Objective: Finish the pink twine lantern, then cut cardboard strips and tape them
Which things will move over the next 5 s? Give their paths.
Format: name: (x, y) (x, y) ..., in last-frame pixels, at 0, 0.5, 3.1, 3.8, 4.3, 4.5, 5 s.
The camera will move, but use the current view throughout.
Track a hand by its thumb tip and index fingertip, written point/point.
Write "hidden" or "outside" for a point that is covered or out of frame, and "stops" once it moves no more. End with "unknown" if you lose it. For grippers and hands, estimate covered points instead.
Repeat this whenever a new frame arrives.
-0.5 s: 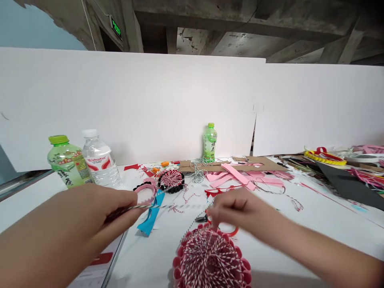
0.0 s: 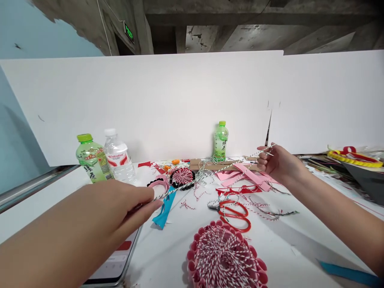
red-handled scissors: (231, 214) (231, 214) (231, 214) (231, 214) (242, 196) (245, 192) (252, 181)
tangled green-and-white twine: (203, 174) (199, 180) (206, 195) (207, 185) (207, 184) (207, 184) (205, 186)

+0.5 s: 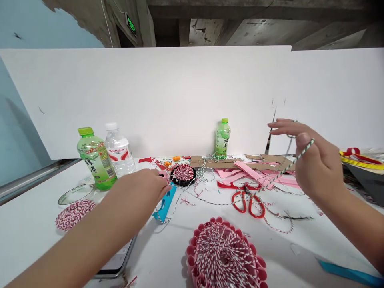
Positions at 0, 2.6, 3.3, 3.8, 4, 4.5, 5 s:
red-handled scissors: (248, 200) (248, 200) (248, 200) (251, 188) (252, 185) (254, 178) (267, 196)
tangled green-and-white twine: (201, 176) (208, 191) (209, 181) stops
right hand: (297, 132)/(274, 136) (242, 199)/(243, 211) (238, 182)/(232, 182) unknown

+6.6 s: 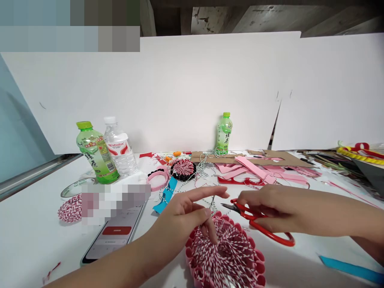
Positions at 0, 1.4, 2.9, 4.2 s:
red-handled scissors: (259, 219) (267, 250) (284, 217) (287, 236)
tangled green-and-white twine: (205, 176) (200, 181) (207, 172) (208, 168)
left hand: (214, 209)/(229, 190) (229, 245)/(250, 218) (202, 201)/(221, 184) (168, 159)/(177, 154)
right hand: (252, 221)/(260, 221) (252, 259)/(261, 239) (269, 217)/(287, 207) (187, 198)/(189, 202)

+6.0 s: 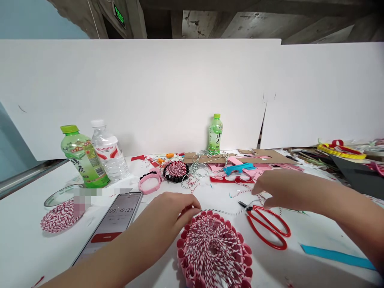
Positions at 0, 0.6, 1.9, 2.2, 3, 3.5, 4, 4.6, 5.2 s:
pink twine lantern: (214, 250) (214, 250) (214, 223) (209, 209) (191, 169) (195, 172) (191, 175) stops
short green-and-white twine piece: (221, 211) (213, 217) (216, 190) (219, 203) (230, 261) (226, 253) (235, 255) (226, 252) (215, 245)
left hand: (198, 208)/(200, 219) (209, 216)/(205, 229) (201, 196)/(204, 198) (199, 190)/(197, 179) (166, 156)/(169, 148) (166, 158)/(172, 152) (171, 162)/(171, 154) (169, 169)/(170, 158) (169, 166)/(171, 158)
right hand: (259, 206)/(245, 197) (219, 219)/(216, 227) (218, 193)/(229, 196) (223, 182)/(236, 182) (216, 217)/(217, 239) (217, 217)/(224, 235) (241, 225)/(243, 240) (222, 211)/(217, 215) (228, 220)/(223, 230)

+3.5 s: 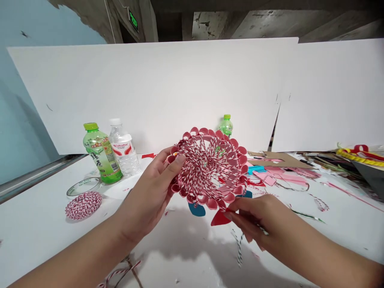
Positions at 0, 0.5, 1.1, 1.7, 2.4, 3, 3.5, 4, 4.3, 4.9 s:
pink twine lantern: (209, 168) (205, 172) (205, 171) (207, 170) (204, 168) (199, 161) (199, 159) (190, 149) (198, 158) (210, 175)
short green-and-white twine piece: (239, 248) (249, 251) (241, 246) (232, 237) (230, 238) (231, 237) (227, 237) (227, 242) (225, 250) (252, 234)
left hand: (185, 153)/(189, 148) (188, 158)/(187, 150) (187, 163)/(187, 154) (187, 161)/(187, 154) (185, 162)/(181, 153) (176, 155)/(180, 153) (174, 150)/(177, 151) (167, 142)/(167, 134) (178, 147)/(177, 139) (193, 161)/(192, 152)
right hand: (230, 213)/(237, 231) (255, 223)/(258, 238) (236, 207)/(232, 211) (245, 214)/(240, 223) (238, 208)/(234, 212) (235, 205)/(229, 202) (220, 201)/(232, 220) (223, 204)/(236, 224) (217, 211)/(225, 230) (259, 211)/(241, 218)

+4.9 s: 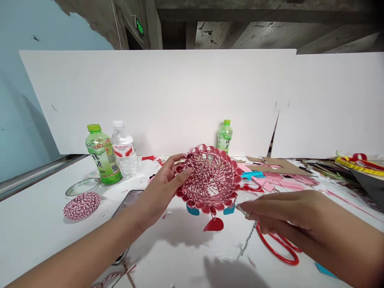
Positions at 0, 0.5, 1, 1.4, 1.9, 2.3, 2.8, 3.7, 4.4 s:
pink twine lantern: (209, 178) (219, 191) (224, 197) (226, 203) (227, 209) (226, 208) (228, 209) (235, 245) (251, 254)
short green-and-white twine piece: (248, 238) (260, 224) (250, 231) (251, 234) (245, 242) (242, 240) (248, 225) (218, 233) hidden
left hand: (192, 164)/(192, 156) (203, 176)/(202, 165) (213, 186)/(209, 169) (222, 205)/(218, 180) (220, 202)/(216, 184) (223, 210)/(215, 185) (233, 237)/(226, 192) (218, 215)/(222, 220) (222, 229)/(223, 217)
right hand: (256, 215)/(238, 222) (274, 184)/(270, 188) (263, 189)/(258, 200) (258, 191)/(258, 206) (256, 192)/(247, 193) (257, 194)/(248, 201) (261, 189)/(253, 195) (235, 205)/(228, 207) (234, 216)/(224, 219)

